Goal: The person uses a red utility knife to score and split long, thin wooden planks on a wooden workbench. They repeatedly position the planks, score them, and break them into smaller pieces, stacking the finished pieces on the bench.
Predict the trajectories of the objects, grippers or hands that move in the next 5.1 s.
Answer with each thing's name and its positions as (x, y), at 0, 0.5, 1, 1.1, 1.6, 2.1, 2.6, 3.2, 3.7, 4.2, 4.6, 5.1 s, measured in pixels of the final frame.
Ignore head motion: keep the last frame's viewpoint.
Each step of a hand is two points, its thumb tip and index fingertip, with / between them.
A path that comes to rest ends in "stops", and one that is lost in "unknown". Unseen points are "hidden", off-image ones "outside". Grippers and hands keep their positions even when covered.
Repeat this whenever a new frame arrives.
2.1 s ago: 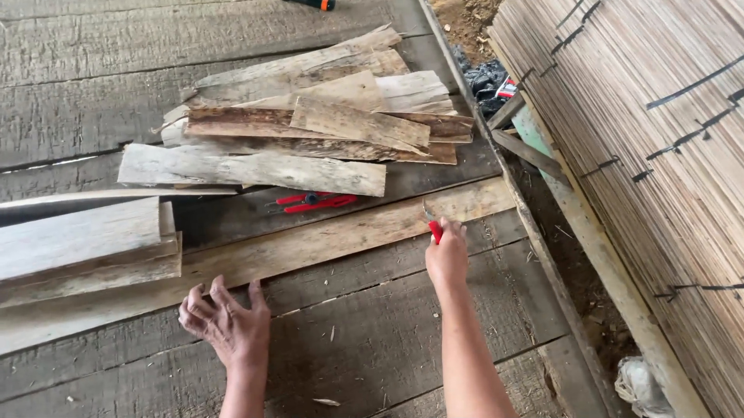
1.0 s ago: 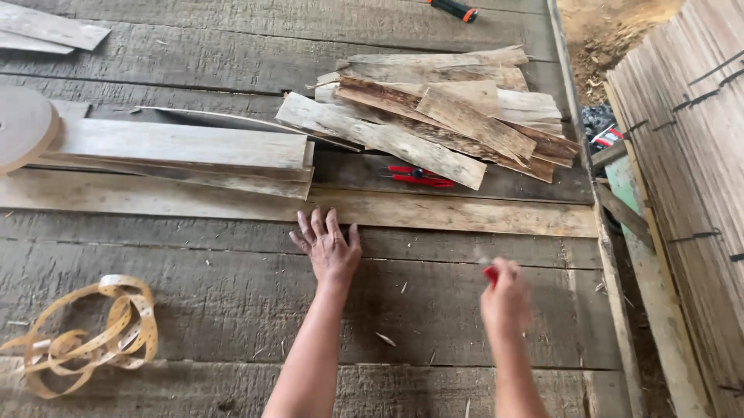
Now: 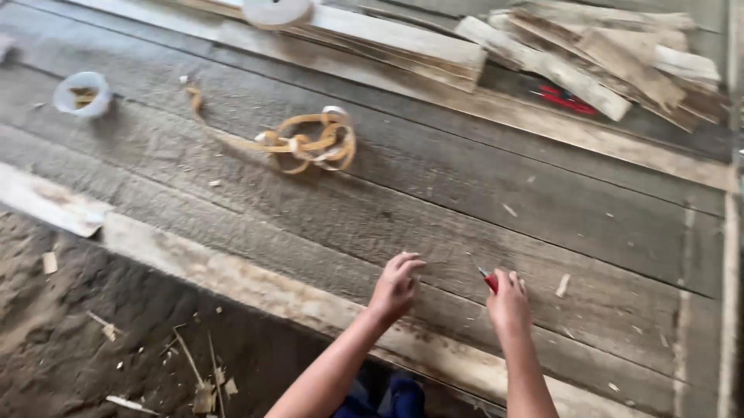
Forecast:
red utility knife: (492, 282) (301, 251) (204, 162) (202, 144) (205, 89) (215, 75) (211, 42) (215, 38) (220, 46) (199, 50) (198, 64) (209, 41)
left hand: (412, 278)/(422, 263) (259, 265)/(268, 256) (151, 177)/(156, 170) (146, 164)/(150, 155) (158, 76)/(165, 62) (210, 39)/(216, 15) (207, 34)/(215, 20) (203, 30)/(215, 17) (196, 26)/(217, 19) (206, 28)/(223, 26) (210, 32)/(227, 32) (201, 26)/(222, 22)
right hand: (490, 289)/(494, 270) (291, 259)/(295, 251) (187, 162)/(202, 157) (185, 144)/(202, 140) (191, 90)/(209, 87) (208, 76)/(222, 68) (201, 34)/(216, 40) (208, 15)/(224, 23) (214, 17)/(234, 24) (194, 25)/(213, 35) (195, 40)/(210, 50) (204, 13)/(220, 24)

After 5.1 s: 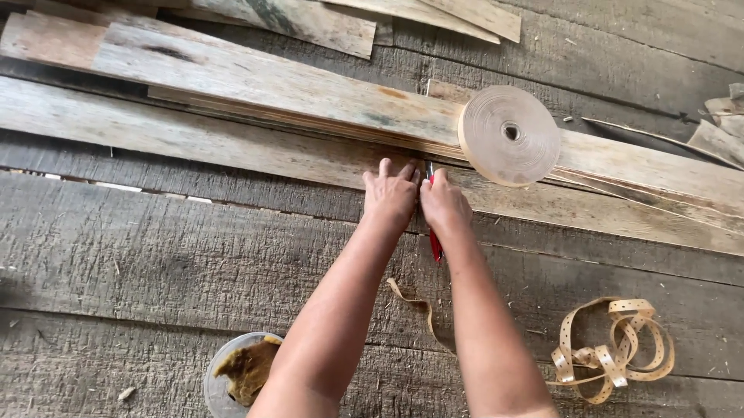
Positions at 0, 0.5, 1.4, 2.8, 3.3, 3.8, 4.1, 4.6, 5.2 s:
red utility knife: (434, 226) (447, 216) (439, 280) (438, 244) (428, 262) (452, 209) (449, 202) (449, 202) (472, 312)
small wood offcut: hidden hidden hidden hidden hidden hidden hidden (416, 166) (409, 381)
left hand: (397, 193)/(418, 176) (400, 197)/(416, 180) (407, 191)/(417, 180) (408, 193)/(415, 181) (409, 200)/(413, 185) (408, 199)/(417, 170) (422, 189)/(416, 174) (415, 163)/(412, 158) (412, 366)/(408, 351)
right hand: (422, 184)/(429, 187) (423, 185)/(430, 187) (421, 242)/(424, 241) (428, 200)/(432, 197) (426, 220)/(440, 207) (446, 209)/(450, 199) (439, 206)/(451, 185) (436, 209)/(451, 186) (446, 286)/(447, 303)

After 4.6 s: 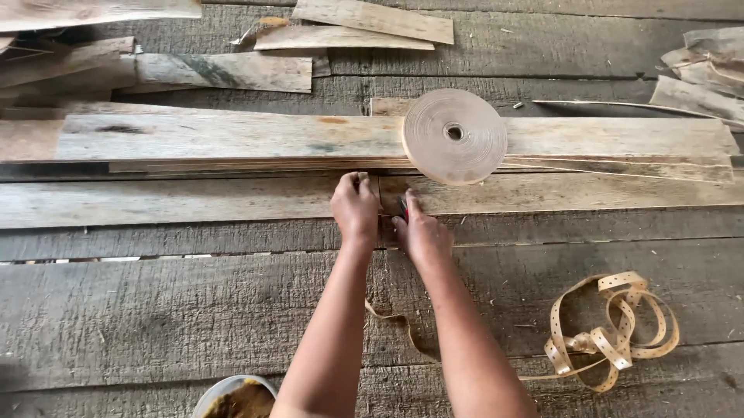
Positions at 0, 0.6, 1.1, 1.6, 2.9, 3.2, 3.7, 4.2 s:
red utility knife: (406, 212) (433, 319) outside outside outside outside outside outside
small wood offcut: (367, 185) (396, 399) outside outside hidden hidden hidden hidden
left hand: (365, 182)/(363, 178) (395, 383)/(392, 369) outside outside outside outside outside outside
right hand: (394, 222)/(406, 196) (403, 298)/(408, 315) outside outside outside outside outside outside

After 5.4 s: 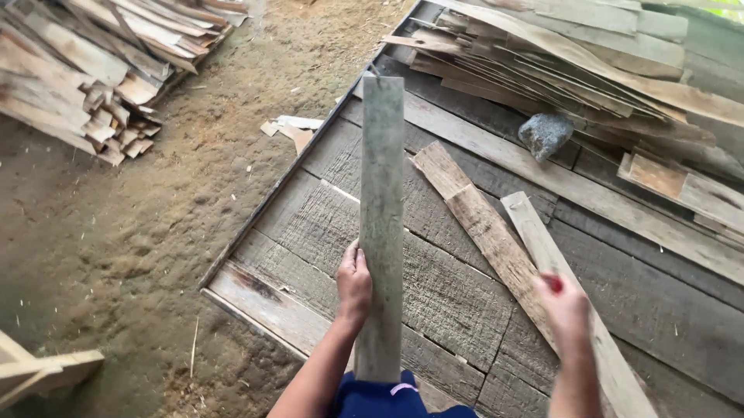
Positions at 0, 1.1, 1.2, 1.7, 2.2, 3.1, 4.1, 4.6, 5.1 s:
red utility knife: (553, 284) (366, 228) (366, 226) (343, 235) (333, 248) (351, 194) (376, 136) (385, 107) (375, 91)
grey-green thin plank: (381, 226) (312, 230) (308, 211) (357, 140) (336, 194) (321, 197) (333, 202) (338, 185) (332, 172)
left hand: (361, 251)/(363, 238) (259, 221)/(270, 207) (251, 211)/(257, 187) (288, 252)/(293, 220) (310, 281)/(276, 236) (282, 263)/(267, 231) (285, 267)/(279, 239) unknown
right hand: (532, 287)/(541, 281) (355, 232)/(361, 229) (351, 234)/(355, 232) (329, 211)/(338, 207) (319, 229)/(325, 228) (344, 196)/(348, 193) (369, 132)/(370, 125) (372, 105)/(367, 91) (370, 92)/(358, 76)

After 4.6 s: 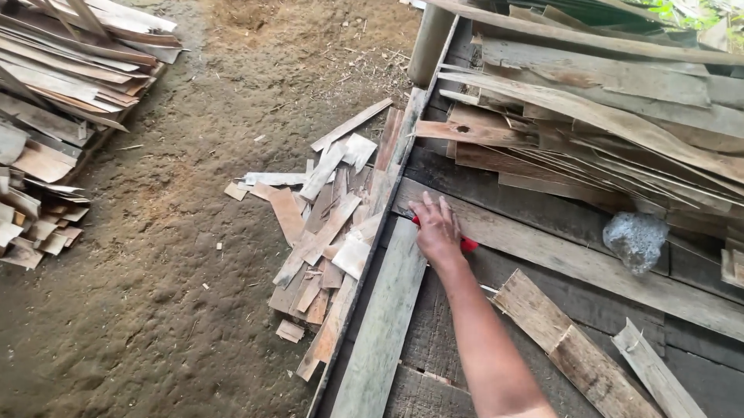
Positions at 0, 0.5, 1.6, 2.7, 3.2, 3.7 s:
red utility knife: (442, 232) (436, 224) (434, 222) (431, 299) (427, 322) (386, 403)
grey-green thin plank: (381, 325) (378, 318) (379, 298) (364, 338) (359, 380) (356, 403)
right hand: (423, 230)/(411, 209) (432, 228)/(403, 198) (429, 228)/(401, 197) (425, 304)/(397, 270) (426, 333)/(390, 286) (368, 411)/(380, 388)

